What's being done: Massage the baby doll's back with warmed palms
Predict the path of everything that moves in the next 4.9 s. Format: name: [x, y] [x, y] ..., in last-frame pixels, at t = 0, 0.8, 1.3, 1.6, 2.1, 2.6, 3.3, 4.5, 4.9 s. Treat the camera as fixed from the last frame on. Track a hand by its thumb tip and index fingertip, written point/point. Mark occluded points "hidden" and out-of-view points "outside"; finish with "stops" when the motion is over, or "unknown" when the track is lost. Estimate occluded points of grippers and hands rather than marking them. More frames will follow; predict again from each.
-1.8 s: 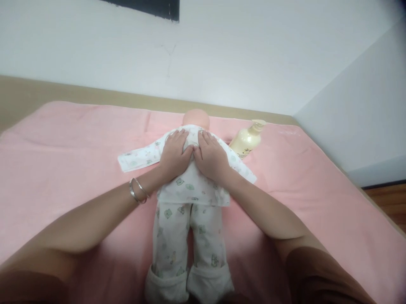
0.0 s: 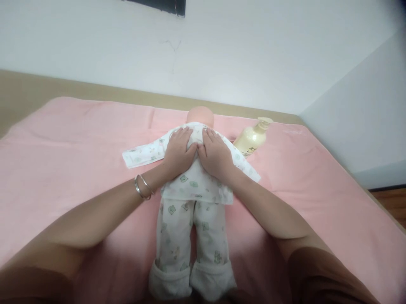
left hand: [194, 143]/[192, 131] [194, 143]/[192, 131] [194, 143]/[193, 131] [197, 148]/[196, 135] [192, 137]/[192, 131] [193, 139]/[194, 134] [194, 141]/[198, 137] [195, 140]/[195, 132] [196, 143]/[197, 144]

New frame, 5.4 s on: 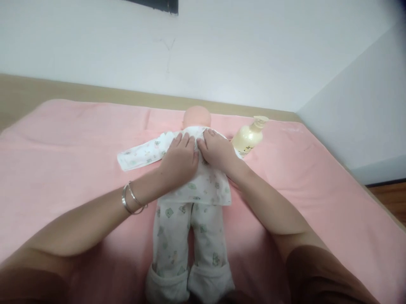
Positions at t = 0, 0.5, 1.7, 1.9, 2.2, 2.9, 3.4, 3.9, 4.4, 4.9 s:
left hand: [196, 148]/[195, 141] [188, 144]/[191, 142] [187, 138]/[188, 130] [187, 139]/[189, 130] [187, 140]/[188, 131] [187, 141]/[188, 131] [187, 141]/[188, 131] [190, 146]/[194, 138] [192, 147]/[194, 142] [191, 141]/[189, 131]
right hand: [201, 138]/[203, 134] [196, 149]/[196, 136] [194, 153]/[197, 138] [195, 148]/[197, 134] [196, 144]/[200, 129] [196, 144]/[199, 130] [195, 144]/[199, 130] [197, 143]/[203, 132] [202, 137]/[200, 137] [197, 148]/[196, 139]

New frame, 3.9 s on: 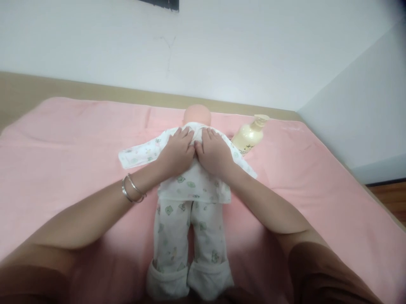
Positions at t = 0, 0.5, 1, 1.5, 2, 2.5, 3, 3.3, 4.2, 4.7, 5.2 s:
left hand: [190, 144]/[194, 136] [192, 145]/[195, 140] [191, 139]/[189, 130] [191, 142]/[195, 138] [189, 140]/[192, 141] [189, 143]/[192, 133] [188, 141]/[191, 134] [188, 141]/[191, 133] [187, 138]/[190, 134] [192, 149]/[194, 149] [187, 139]/[188, 136]
right hand: [197, 141]/[203, 131] [202, 135]/[200, 135] [197, 146]/[197, 137] [198, 140]/[200, 129] [198, 142]/[198, 131] [197, 143]/[199, 133] [195, 146]/[196, 132] [195, 144]/[197, 128] [195, 149]/[198, 134] [198, 141]/[202, 128] [198, 143]/[200, 131]

